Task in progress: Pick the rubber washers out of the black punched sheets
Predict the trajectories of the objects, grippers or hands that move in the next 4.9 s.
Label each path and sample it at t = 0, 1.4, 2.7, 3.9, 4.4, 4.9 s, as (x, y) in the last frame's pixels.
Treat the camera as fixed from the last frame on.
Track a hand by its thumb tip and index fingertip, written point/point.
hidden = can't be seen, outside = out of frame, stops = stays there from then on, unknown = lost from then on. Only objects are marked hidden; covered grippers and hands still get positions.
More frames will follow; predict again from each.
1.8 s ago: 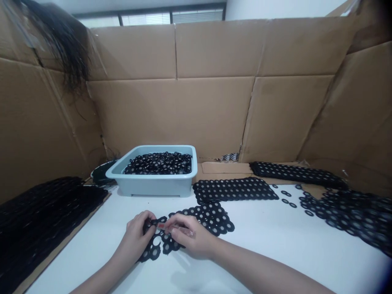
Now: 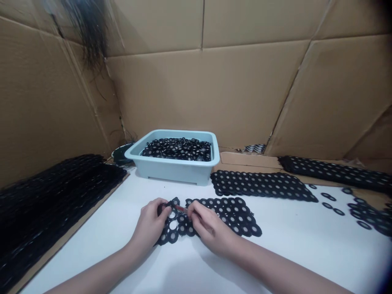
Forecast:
pink pen-shaped craft knife: (194, 216) (201, 213) (194, 222) (208, 215) (305, 174) (354, 186)
left hand: (170, 205)/(172, 207) (168, 205)/(175, 204) (174, 216)/(173, 217) (177, 224)/(184, 218) (175, 216)/(178, 211) (176, 214)/(183, 210)
right hand: (195, 216)/(191, 221) (197, 205)/(198, 215) (187, 221)/(189, 226) (198, 214)/(200, 212) (292, 174)/(298, 170) (325, 180)/(342, 175)

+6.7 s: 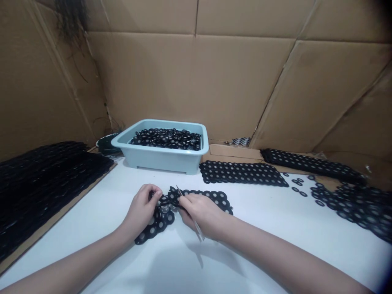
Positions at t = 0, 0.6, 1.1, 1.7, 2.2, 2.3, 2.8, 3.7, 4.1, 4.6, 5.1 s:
pink pen-shaped craft knife: (190, 214) (191, 218) (190, 221) (192, 219) (192, 217) (192, 218) (192, 220) (190, 219) (191, 219) (193, 216) (201, 205)
left hand: (157, 187)/(157, 193) (159, 193)/(167, 190) (158, 188)/(158, 192) (167, 203)/(167, 195) (166, 202)/(165, 200) (166, 201)/(168, 196) (167, 205)/(167, 197) (166, 206)/(165, 204) (167, 203)/(164, 205) (170, 199)/(168, 199) (169, 199)/(169, 196)
right hand: (181, 212)/(183, 213) (182, 216)/(183, 216) (176, 227)/(182, 218) (178, 221)/(185, 213) (177, 224)/(186, 213) (177, 225)/(186, 213) (177, 223)/(186, 215) (176, 225)/(184, 216) (176, 226)/(185, 215) (177, 225)/(183, 213) (187, 202)/(187, 212)

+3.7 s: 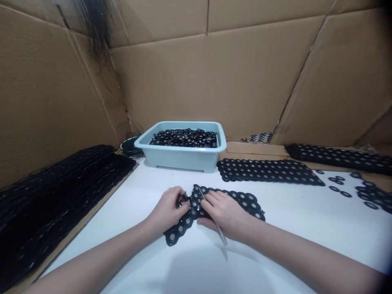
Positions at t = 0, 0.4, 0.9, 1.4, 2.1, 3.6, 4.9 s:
pink pen-shaped craft knife: (213, 216) (213, 216) (216, 212) (224, 202) (224, 200) (216, 216) (217, 219)
left hand: (188, 202)/(186, 200) (189, 199)/(186, 201) (191, 195)/(189, 195) (190, 196)/(189, 193) (188, 195)/(187, 193) (187, 207)/(187, 206) (193, 203)/(190, 208)
right hand: (199, 221)/(206, 212) (199, 222)/(206, 211) (201, 221)/(205, 209) (209, 198)/(210, 208) (209, 195)/(210, 207) (202, 212)/(204, 218) (204, 218)/(201, 219)

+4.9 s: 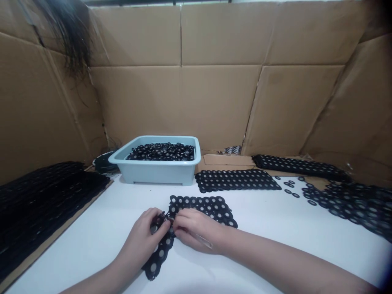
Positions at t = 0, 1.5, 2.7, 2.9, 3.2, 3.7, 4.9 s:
pink pen-shaped craft knife: (191, 233) (190, 237) (197, 217) (197, 221) (188, 236) (192, 223) (192, 220)
left hand: (168, 219)/(165, 224) (164, 211)/(163, 221) (163, 233)/(165, 221) (166, 227)/(163, 220) (163, 229)/(162, 226) (166, 241)/(162, 224) (161, 235)/(165, 230)
right hand: (178, 233)/(175, 235) (177, 238)/(173, 237) (181, 214)/(185, 231) (179, 218)/(181, 233) (172, 230)/(177, 241) (176, 223)/(180, 236) (177, 219)/(180, 233)

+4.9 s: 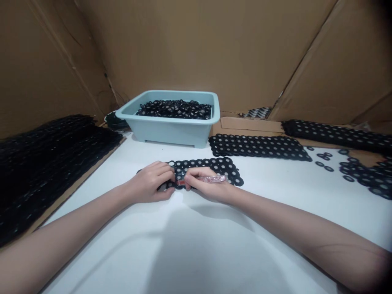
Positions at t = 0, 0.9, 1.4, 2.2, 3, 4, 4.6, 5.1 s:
black punched rubber sheet: (190, 173) (190, 175) (192, 176) (188, 175) (184, 175) (182, 172) (182, 173) (177, 169)
pink pen-shaped craft knife: (202, 180) (201, 183) (201, 185) (201, 182) (203, 196) hidden hidden hidden
left hand: (171, 188)/(175, 185) (169, 169)/(168, 182) (162, 186)/(175, 185) (157, 167)/(153, 172) (178, 195)/(177, 198) (180, 189)/(182, 183) (180, 190)/(183, 185) (171, 170)/(169, 174)
right hand: (187, 178)/(190, 190) (185, 183)/(190, 192) (185, 185)/(190, 193) (185, 181)/(191, 188) (182, 197)/(187, 193) unknown

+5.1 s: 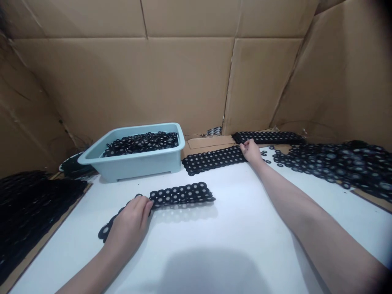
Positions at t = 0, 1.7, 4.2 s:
black punched rubber sheet: (158, 201) (164, 217) (156, 223)
left hand: (152, 204)/(151, 210) (166, 230)/(176, 221) unknown

